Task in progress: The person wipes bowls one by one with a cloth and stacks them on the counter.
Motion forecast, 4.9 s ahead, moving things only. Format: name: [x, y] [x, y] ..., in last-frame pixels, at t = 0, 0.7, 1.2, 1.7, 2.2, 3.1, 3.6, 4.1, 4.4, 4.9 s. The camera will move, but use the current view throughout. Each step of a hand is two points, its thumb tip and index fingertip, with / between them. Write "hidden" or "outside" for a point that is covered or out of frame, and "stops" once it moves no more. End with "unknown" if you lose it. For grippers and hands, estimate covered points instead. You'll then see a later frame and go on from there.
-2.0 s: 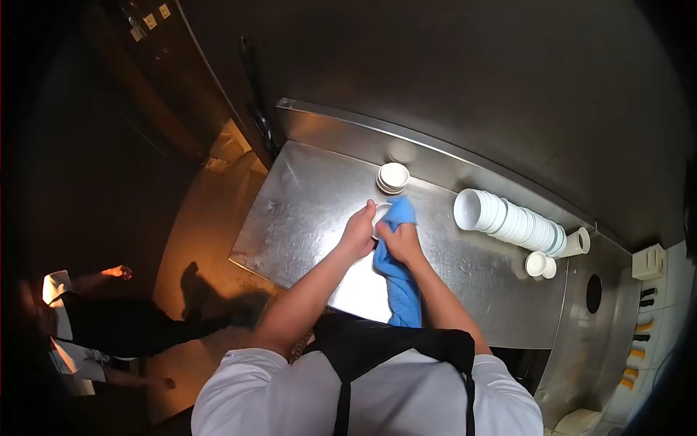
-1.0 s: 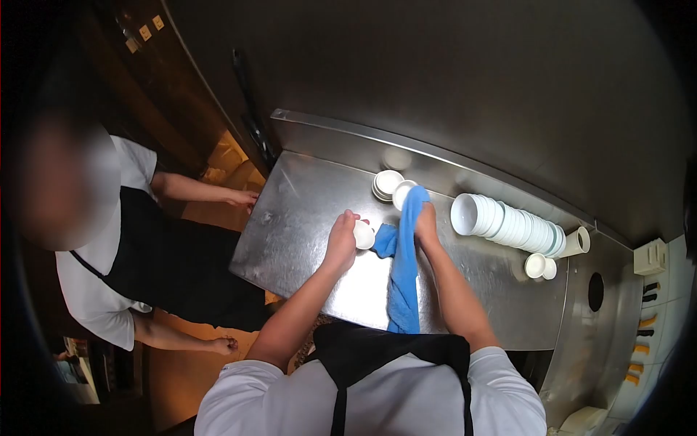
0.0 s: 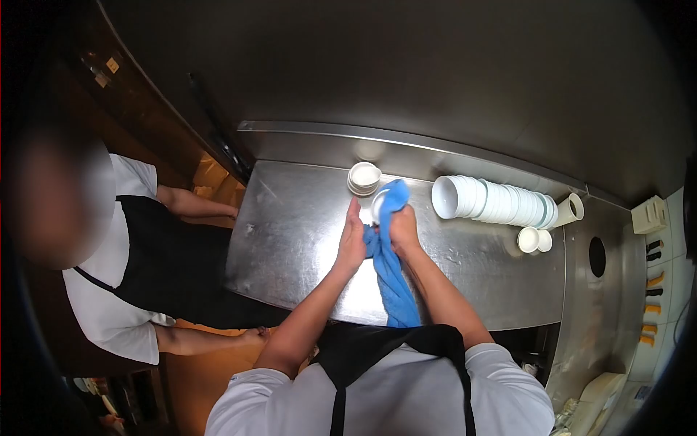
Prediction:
blue cloth: [390, 259] [408, 252] [551, 295] [546, 279] [538, 281] [541, 280] [534, 281] [515, 284] [509, 283] [481, 283]
small white sauce bowl: [383, 206] [364, 174] stops
small white sauce bowl: hidden hidden hidden [597, 249] [597, 249] [592, 231] [578, 239] [562, 246] [550, 256] [508, 257]
small white sauce bowl: [528, 239] [528, 239] [525, 239] [531, 245] [521, 246] [535, 239] hidden hidden hidden [458, 279]
small white sauce bowl: hidden hidden hidden hidden hidden hidden hidden [514, 262] [496, 275] [449, 287]
left hand: [348, 214]/[353, 200] [352, 220]/[358, 215] [528, 239]/[520, 244] [539, 245]/[535, 250] [529, 242]/[522, 247] [533, 239]/[526, 239] [530, 255]/[527, 240] [522, 251]/[520, 239] [499, 246]/[504, 248] [452, 256]/[464, 256]
right hand: [384, 207]/[378, 209] [430, 197]/[404, 203] [583, 278]/[582, 273] [565, 245]/[554, 247] [542, 253]/[541, 247] [547, 245]/[543, 241] [542, 247]/[537, 244] [517, 252]/[516, 245] [506, 255]/[507, 246] [463, 255]/[460, 247]

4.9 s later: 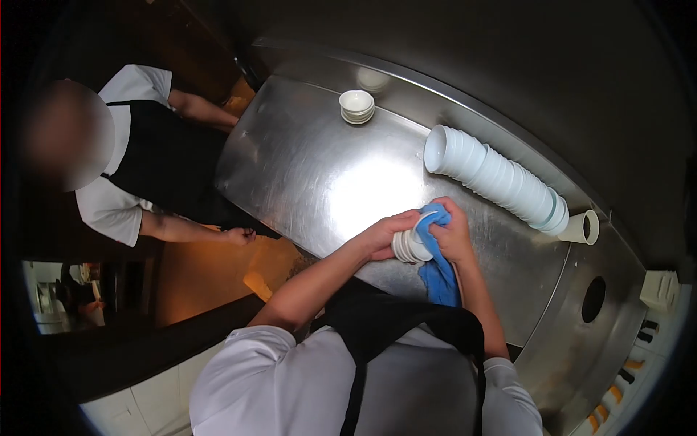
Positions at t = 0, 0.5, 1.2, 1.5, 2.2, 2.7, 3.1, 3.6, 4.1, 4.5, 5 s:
blue cloth: [437, 258] [391, 227] [386, 231] [387, 225] [387, 229] [386, 218] [386, 213] [384, 219] [390, 217] [378, 211] [375, 217]
small white sauce bowl: [426, 232] [330, 133] [330, 133] [330, 133] [330, 133] [330, 133] hidden hidden hidden hidden hidden
small white sauce bowl: [416, 243] [347, 215] [365, 204] [372, 186] [370, 195] [389, 168] [372, 134] [372, 134] [372, 134] hidden hidden
small white sauce bowl: hidden [339, 219] [359, 207] [360, 203] [360, 202] [352, 198] [337, 181] [368, 177] [383, 157] [372, 128] [372, 128]
small white sauce bowl: hidden [342, 223] [360, 208] [363, 206] [364, 206] [356, 202] [343, 188] [365, 192] [353, 188] [346, 176] [364, 178]
small white sauce bowl: hidden [334, 224] [348, 212] [354, 207] [355, 208] [345, 204] [331, 190] [354, 192] [341, 190] [332, 181] [352, 183]
small white sauce bowl: [401, 247] [334, 226] [352, 211] [353, 209] [353, 210] [344, 207] [329, 194] [351, 195] [339, 194] [330, 185] [349, 187]
left hand: [415, 214]/[432, 221] [333, 201]/[355, 203] [362, 180]/[380, 188] [357, 178]/[377, 186] [362, 177]/[380, 187] [345, 176]/[366, 187] [327, 163]/[347, 172] [358, 160]/[376, 175] [339, 169]/[353, 177] [329, 157]/[347, 165] [360, 153]/[369, 166]
right hand: [428, 218]/[427, 208] [383, 175]/[372, 185] [370, 189]/[380, 173] [376, 181]/[403, 166] [378, 183]/[383, 178] [398, 161]/[386, 164] [386, 152]/[373, 160] [376, 166]/[376, 160] [393, 156]/[385, 168] [373, 150]/[363, 155] [366, 160]/[371, 149]

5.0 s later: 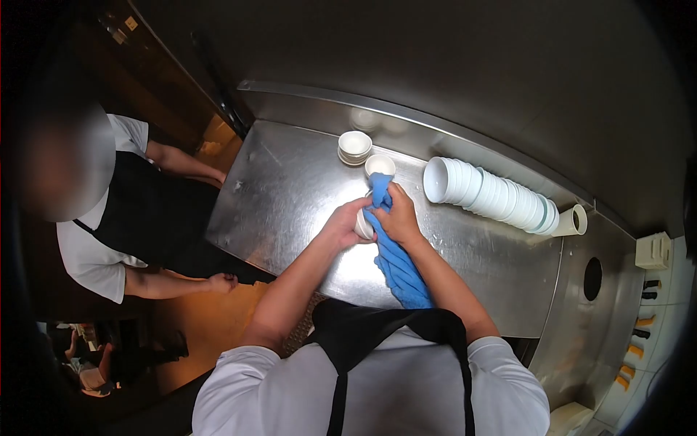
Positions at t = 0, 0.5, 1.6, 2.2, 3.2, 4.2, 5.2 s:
blue cloth: [394, 253] [396, 247] [403, 265] [404, 254] [399, 250] [565, 313] [569, 300]
small white sauce bowl: [371, 216] [391, 178] [381, 165] [381, 165] [381, 165] hidden hidden
small white sauce bowl: [365, 223] [353, 213] [379, 226] [402, 198] [413, 165] stops
small white sauce bowl: [362, 228] [350, 220] [372, 229] [365, 229] [396, 179] [392, 159] [392, 159]
left hand: [369, 193]/[378, 204] [340, 190]/[361, 204] [384, 196]/[402, 209] [362, 200]/[376, 215] [341, 206]/[361, 195] [515, 333]/[526, 308] [623, 387]/[628, 379]
right hand: [377, 199]/[381, 188] [395, 182]/[377, 190] [388, 220]/[391, 202] [406, 187]/[404, 199] [406, 180]/[403, 194] [592, 333]/[595, 310] [592, 299]/[585, 284]

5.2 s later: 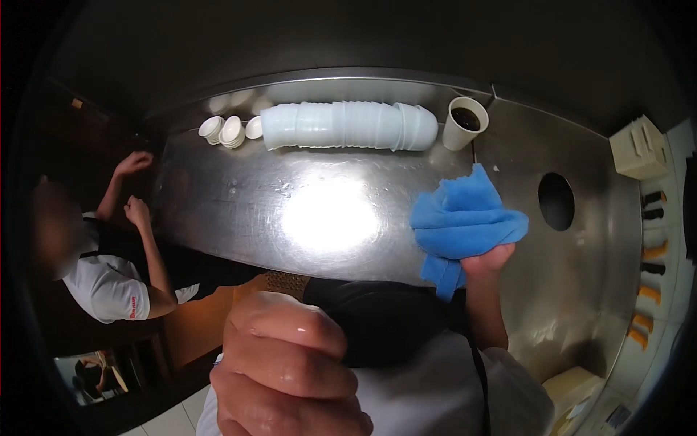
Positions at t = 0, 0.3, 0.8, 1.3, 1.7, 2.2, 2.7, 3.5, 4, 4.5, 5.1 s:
blue cloth: [463, 223] [465, 220] [464, 219] [459, 216] [449, 215] [442, 216] [442, 222] [392, 215] [326, 220] [246, 203] [224, 201]
white rice bowl: [270, 128] [270, 128] [270, 128] [270, 128] [272, 125] [280, 127] [259, 126] [254, 125] [251, 195] [219, 200] [195, 196]
white rice bowl: hidden hidden hidden hidden [279, 125] [287, 126] [266, 134] [276, 124] stops
white rice bowl: hidden hidden hidden hidden [282, 123] [288, 124] [269, 138] hidden hidden hidden hidden
white rice bowl: hidden hidden hidden hidden hidden [296, 126] [276, 141] hidden hidden hidden hidden
left hand: outside/[384, 432] [447, 404]/[411, 391] [443, 431]/[443, 372] [347, 167]/[317, 132] [295, 131]/[272, 112] [294, 133]/[282, 112] [272, 152]/[287, 124] [246, 136]/[257, 145] [224, 174]/[233, 179] [204, 182]/[227, 180] [192, 182]/[209, 175]
right hand: [515, 220]/[486, 196] [515, 218]/[490, 195] [515, 217]/[490, 196] [513, 208]/[480, 185] [498, 204]/[464, 185] [486, 204]/[454, 187] [482, 216]/[452, 200] [370, 178]/[343, 170] [265, 176]/[265, 185] [232, 141]/[227, 146] [200, 233]/[202, 207]

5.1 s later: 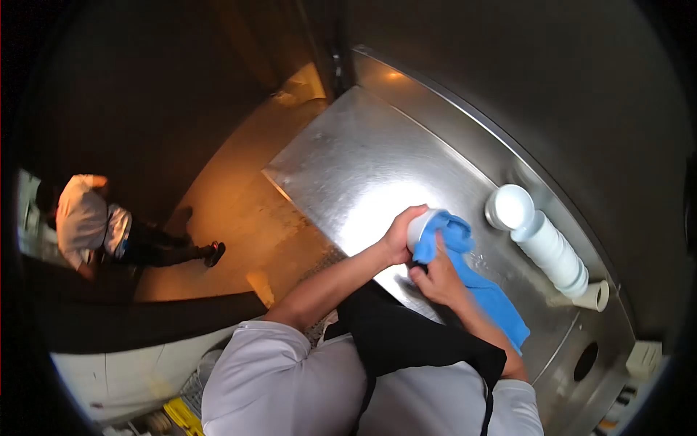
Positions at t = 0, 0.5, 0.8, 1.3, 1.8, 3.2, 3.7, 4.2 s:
blue cloth: [468, 272] [488, 293] [495, 307] [492, 307] [504, 305] [493, 311] [499, 306] [500, 313]
white rice bowl: [425, 231] [431, 246] [454, 253] [462, 240] [396, 134] stops
white rice bowl: [512, 206] [512, 206] [512, 206] [512, 206] [512, 206] [462, 231] [460, 235] [453, 239]
left hand: [426, 208]/[445, 213] [432, 222]/[451, 227] [447, 228]/[458, 235] [463, 254]/[459, 253] [441, 166]/[440, 148] [456, 194]/[459, 192] [472, 212]/[480, 219] [460, 213]/[473, 226]
right hand: [403, 275]/[415, 241] [421, 264]/[434, 257] [510, 247]/[486, 243] [491, 239]/[463, 231] [555, 303]/[536, 282] [506, 227]/[483, 231] [450, 264]/[455, 249] [441, 269]/[450, 256]

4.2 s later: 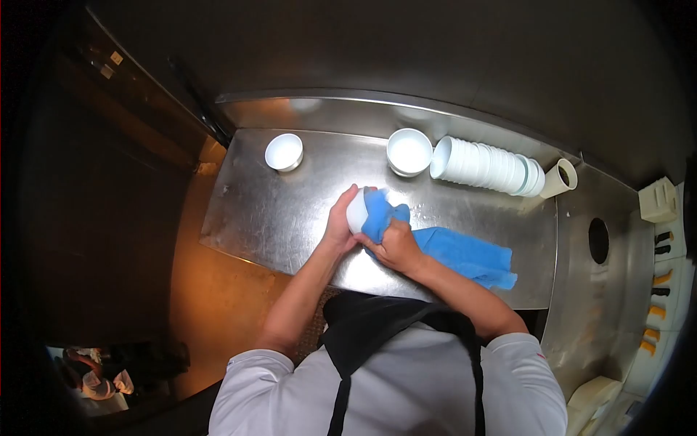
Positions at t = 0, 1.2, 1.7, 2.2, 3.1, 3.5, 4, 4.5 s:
blue cloth: [446, 251] [434, 248] [437, 250] [436, 249] [429, 250] [437, 241] [430, 241] [440, 249]
white rice bowl: [362, 211] [287, 148] stops
white rice bowl: [409, 150] [409, 150] [409, 149] [405, 139] [380, 194] [374, 196] [372, 208] [396, 193]
left hand: [350, 186]/[376, 189] [305, 155]/[301, 148] [412, 170]/[409, 171] [410, 155]/[403, 163] [352, 175]/[362, 172] [356, 175]/[384, 182] [361, 183]/[387, 192] [400, 217]/[398, 214]
right hand: [360, 243]/[362, 227] [457, 198]/[439, 202] [456, 202]/[433, 203] [459, 205]/[438, 201] [403, 173]/[390, 180] [370, 236]/[372, 216] [364, 245]/[370, 223] [418, 189]/[405, 189]

